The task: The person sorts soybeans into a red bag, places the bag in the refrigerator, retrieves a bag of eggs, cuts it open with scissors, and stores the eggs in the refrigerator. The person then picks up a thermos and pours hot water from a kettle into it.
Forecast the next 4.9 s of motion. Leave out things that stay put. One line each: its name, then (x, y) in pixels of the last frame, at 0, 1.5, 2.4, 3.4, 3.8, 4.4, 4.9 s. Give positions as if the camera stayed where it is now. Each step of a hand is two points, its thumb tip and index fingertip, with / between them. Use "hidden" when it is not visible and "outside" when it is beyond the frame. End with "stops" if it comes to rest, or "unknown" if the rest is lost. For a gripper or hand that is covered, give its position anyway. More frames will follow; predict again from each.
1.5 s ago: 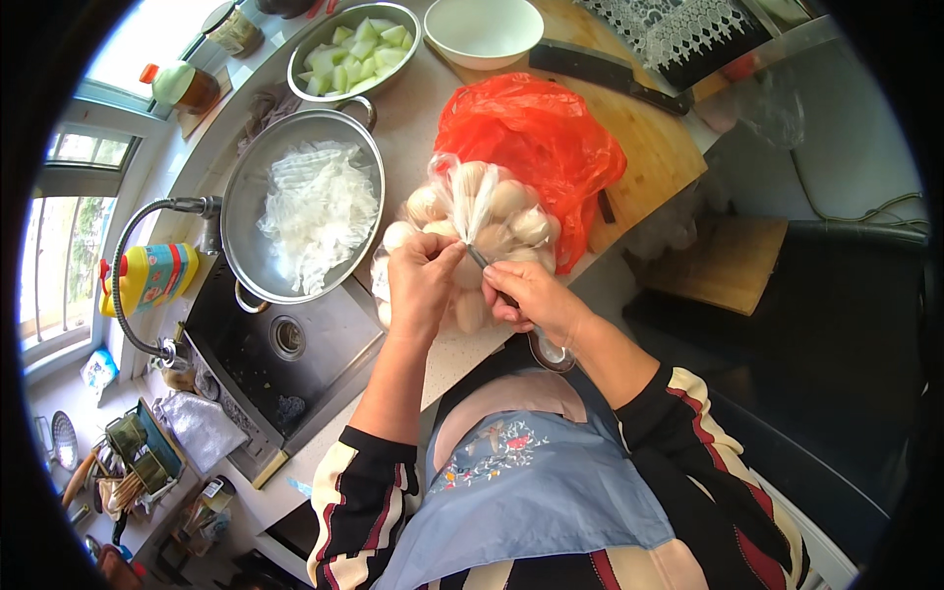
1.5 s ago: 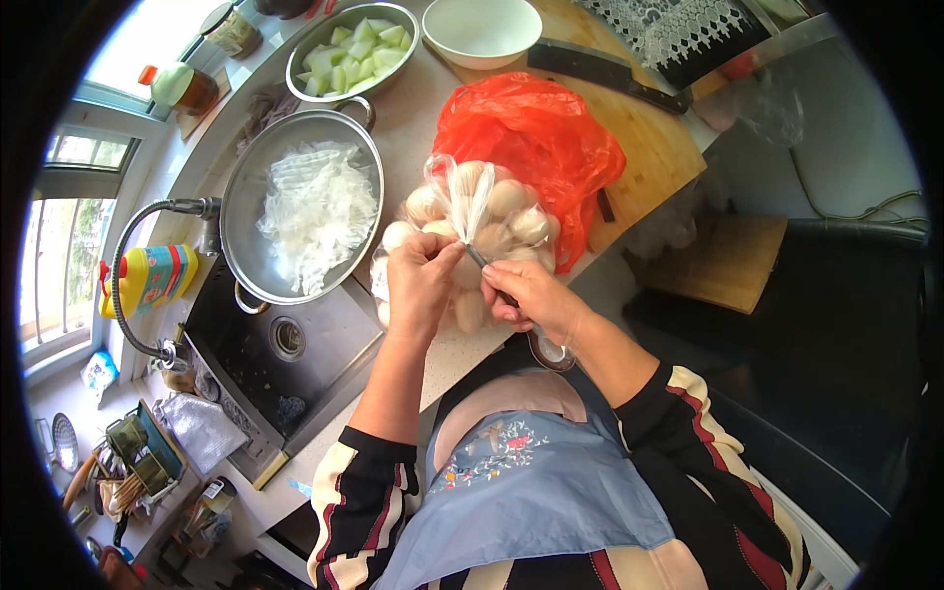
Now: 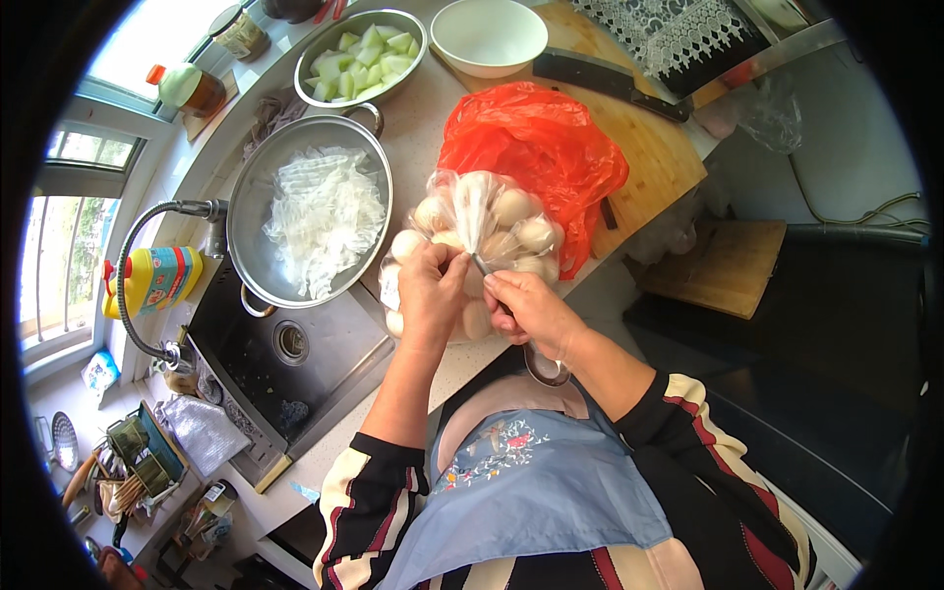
large clear bag of eggs: (475, 248) (461, 253) (464, 251) (465, 250) (466, 250) (463, 249) (454, 254)
metal spoon: (522, 324) (557, 317) (530, 329) (528, 337) (527, 339) (539, 330) (534, 270)
left hand: (467, 258)/(461, 261) (496, 279)/(492, 274) (492, 282)/(493, 271) (487, 281)/(487, 267) (490, 280)/(488, 270) (471, 268)/(482, 263) (483, 277)/(486, 266)
right hand: (491, 277)/(496, 303) (543, 279)/(529, 300) (507, 290)/(509, 316) (507, 293)/(509, 319) (507, 289)/(509, 313) (518, 288)/(517, 312) (501, 264)/(511, 263)

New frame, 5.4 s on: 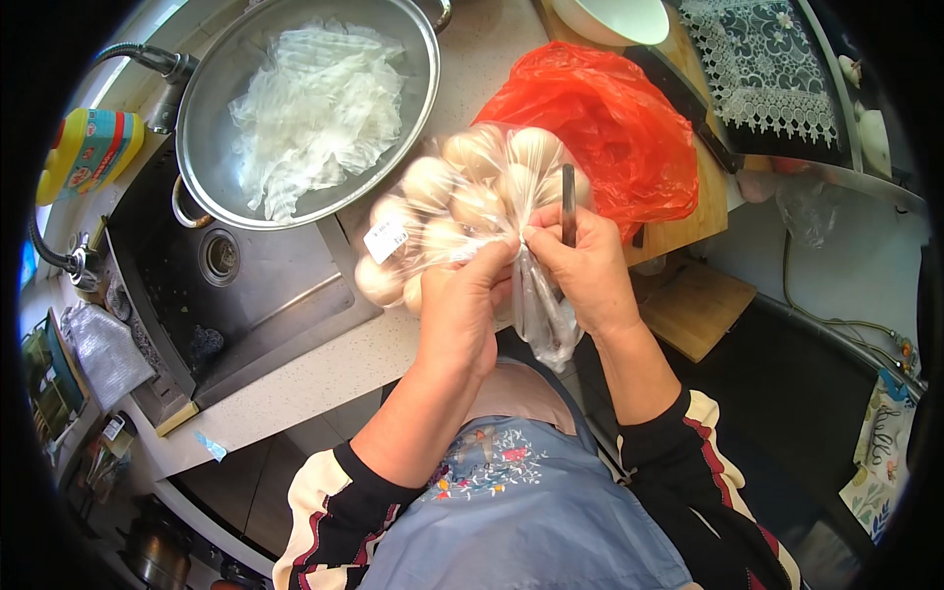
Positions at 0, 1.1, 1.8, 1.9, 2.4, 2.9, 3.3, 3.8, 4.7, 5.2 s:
large clear bag of eggs: (475, 215) (482, 216) (484, 216) (484, 215) (487, 215) (484, 216) (487, 215) (478, 216) (524, 204) (499, 225)
metal spoon: (568, 243) (545, 340) (529, 325) (523, 319) (516, 322) (526, 326) (547, 332) (542, 231) (668, 188) (719, 174)
left hand: (514, 246)/(512, 230) (513, 254)/(525, 242) (502, 248)/(526, 247) (501, 247)/(526, 251) (505, 252)/(529, 256) (499, 243)/(528, 249) (510, 244)/(526, 245) (523, 279)/(529, 278) (445, 232)/(468, 232) (400, 290)/(414, 286)
right hand: (530, 232)/(534, 237) (541, 293)/(526, 323) (534, 271)/(515, 302) (533, 269)/(515, 298) (535, 274)/(510, 300) (546, 269)/(523, 298) (566, 278)/(538, 298) (526, 235)/(536, 242) (434, 317)/(431, 294) (717, 197)/(710, 174)

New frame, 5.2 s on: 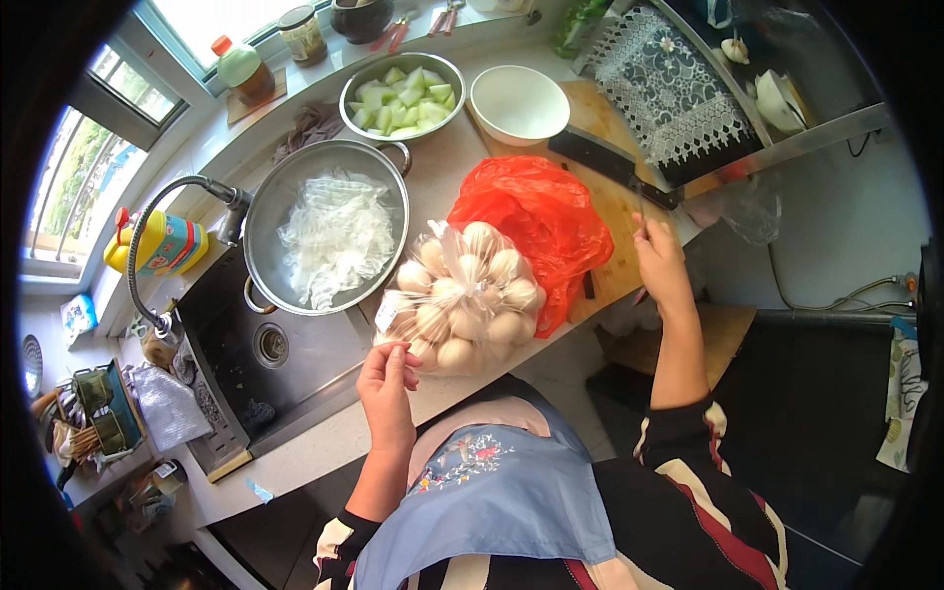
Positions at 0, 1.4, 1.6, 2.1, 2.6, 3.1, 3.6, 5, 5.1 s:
large clear bag of eggs: (463, 299) (469, 299) (472, 302) (462, 318) (510, 322) (516, 363) (542, 527) outside outside
metal spoon: (642, 218) (605, 207) (605, 207) (605, 207) (605, 207) (605, 207) (605, 207) hidden hidden
left hand: (402, 347)/(413, 346) (439, 315)/(423, 311) (420, 296)/(420, 306) (498, 291)/(496, 258) (461, 244)/(476, 270) (471, 270)/(473, 300) (537, 525)/(521, 525) outside outside
right hand: (636, 238)/(630, 222) (498, 277)/(499, 267) (528, 249)/(527, 255) (491, 270)/(480, 251) (578, 334)/(578, 309) (556, 475)/(560, 460) (540, 542)/(546, 531) outside outside

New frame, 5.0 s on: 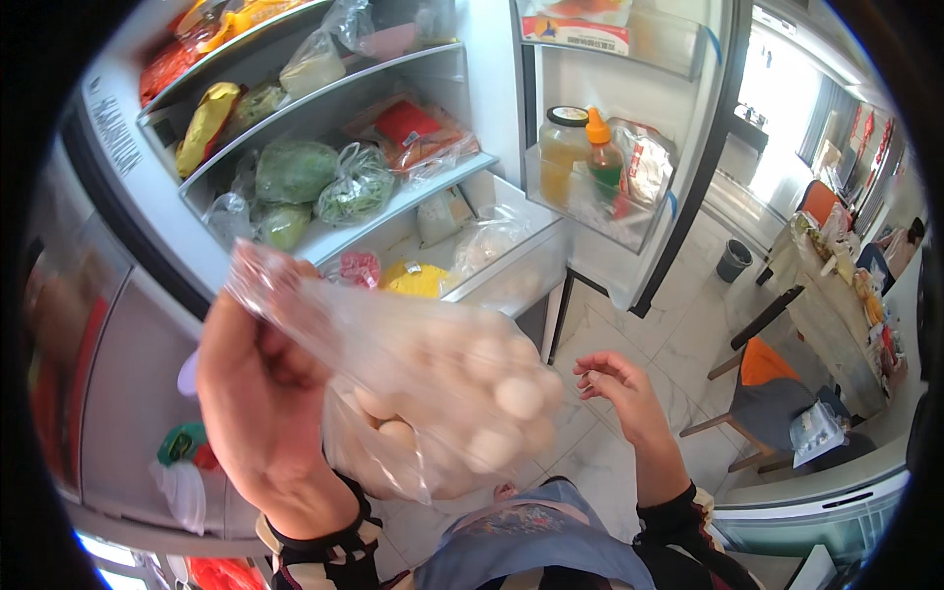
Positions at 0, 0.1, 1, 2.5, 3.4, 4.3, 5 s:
large clear bag of eggs: (435, 391) (431, 292) (381, 221) (375, 206) (423, 180) (421, 190) (432, 209)
smaller clear bag of eggs: (487, 248) (487, 248) (486, 258) (439, 155) (458, 126) (459, 133) (448, 130)
left hand: (243, 262)/(278, 267) (241, 197)/(279, 196) (239, 148)/(263, 145) (279, 155)/(300, 152) (430, 145)/(428, 150) (408, 156)/(411, 162) (435, 153)/(434, 159)
right hand: (592, 374)/(580, 363) (581, 347)/(570, 337) (499, 254)/(494, 241) (461, 120)/(455, 124) (499, 94)/(489, 97) (515, 104)/(502, 105) (502, 113)/(490, 114)

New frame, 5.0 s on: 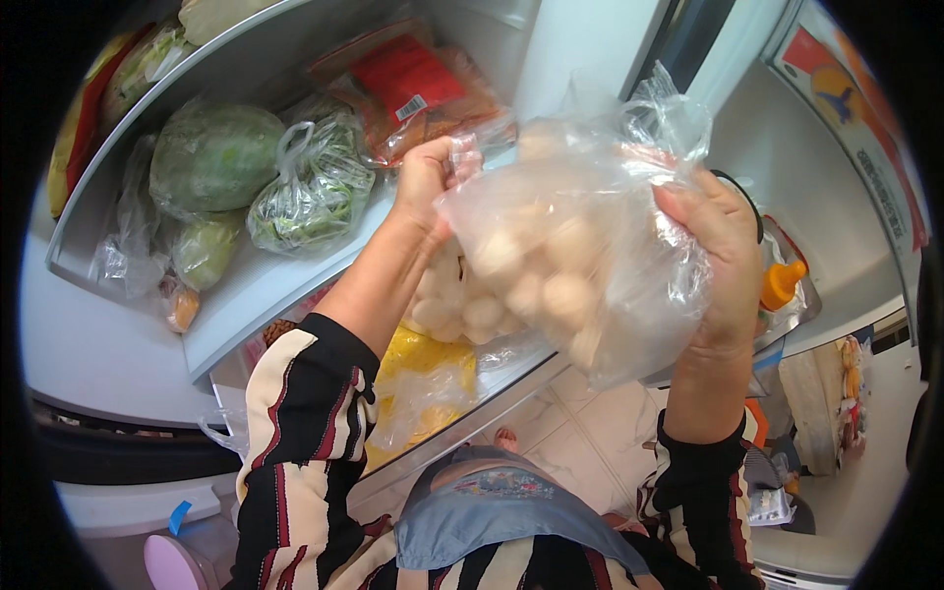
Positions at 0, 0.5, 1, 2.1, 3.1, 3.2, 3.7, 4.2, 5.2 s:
large clear bag of eggs: (454, 299) (437, 274) hidden (447, 339) hidden hidden hidden hidden hidden
smaller clear bag of eggs: (575, 251) (576, 283) (567, 294) (506, 277) (504, 301) (505, 302) (511, 307) (500, 308) (468, 302)
left hand: (459, 143)/(457, 157) (492, 140)/(502, 147) (516, 165)/(537, 177) (414, 219)/(425, 216) (477, 276)/(474, 237) (492, 276)/(489, 235) (498, 278)/(495, 235) (496, 244)/(491, 222) (556, 484)/(564, 461)
right hand: (664, 183)/(627, 159) (683, 238)/(631, 192) (679, 264)/(625, 216) (559, 222)/(534, 200) (550, 300)/(543, 286) (549, 299)/(546, 285) (550, 336)/(569, 279) (558, 359)/(576, 305) (499, 422)/(492, 421)

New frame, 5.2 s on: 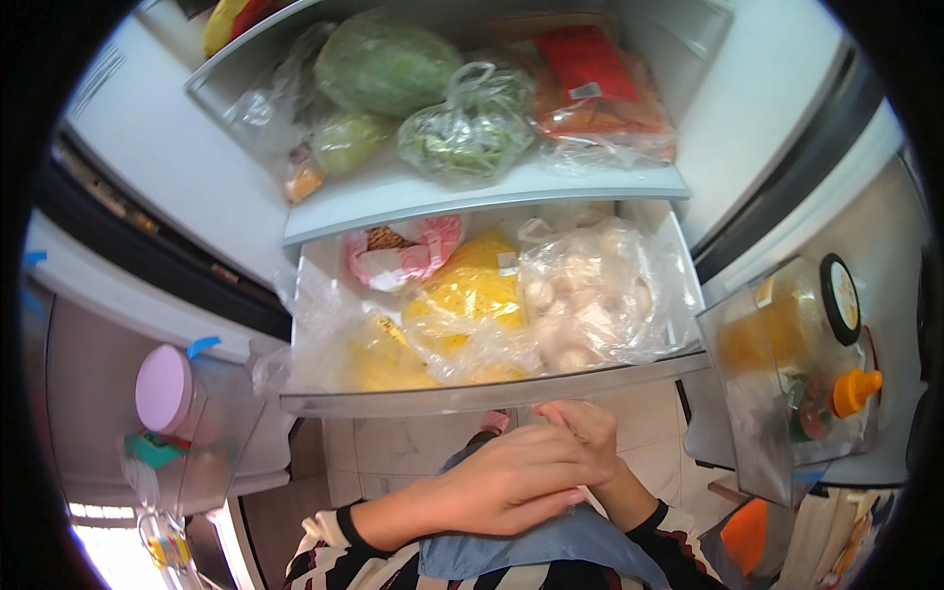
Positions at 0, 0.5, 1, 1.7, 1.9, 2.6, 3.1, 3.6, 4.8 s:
clear-fronted refrigerator drawer: (490, 313) (490, 313) (490, 313) (490, 313) (490, 313) (495, 289) (493, 276) (491, 283) (489, 251)
left hand: (579, 484)/(598, 467) (403, 415)/(419, 413) (345, 416)/(365, 412) (328, 419)/(348, 416) (330, 404)/(351, 407) (334, 397)/(361, 399) (318, 353)/(340, 356) (323, 354)/(345, 355) (332, 278)/(354, 280)
right hand: (554, 409)/(549, 405) (556, 407)/(552, 405) (504, 416)/(504, 415) (470, 410)/(485, 417) (531, 405)/(531, 424) (545, 383)/(528, 404) (531, 347)/(511, 366) (592, 340)/(581, 351) (583, 246)/(571, 261)

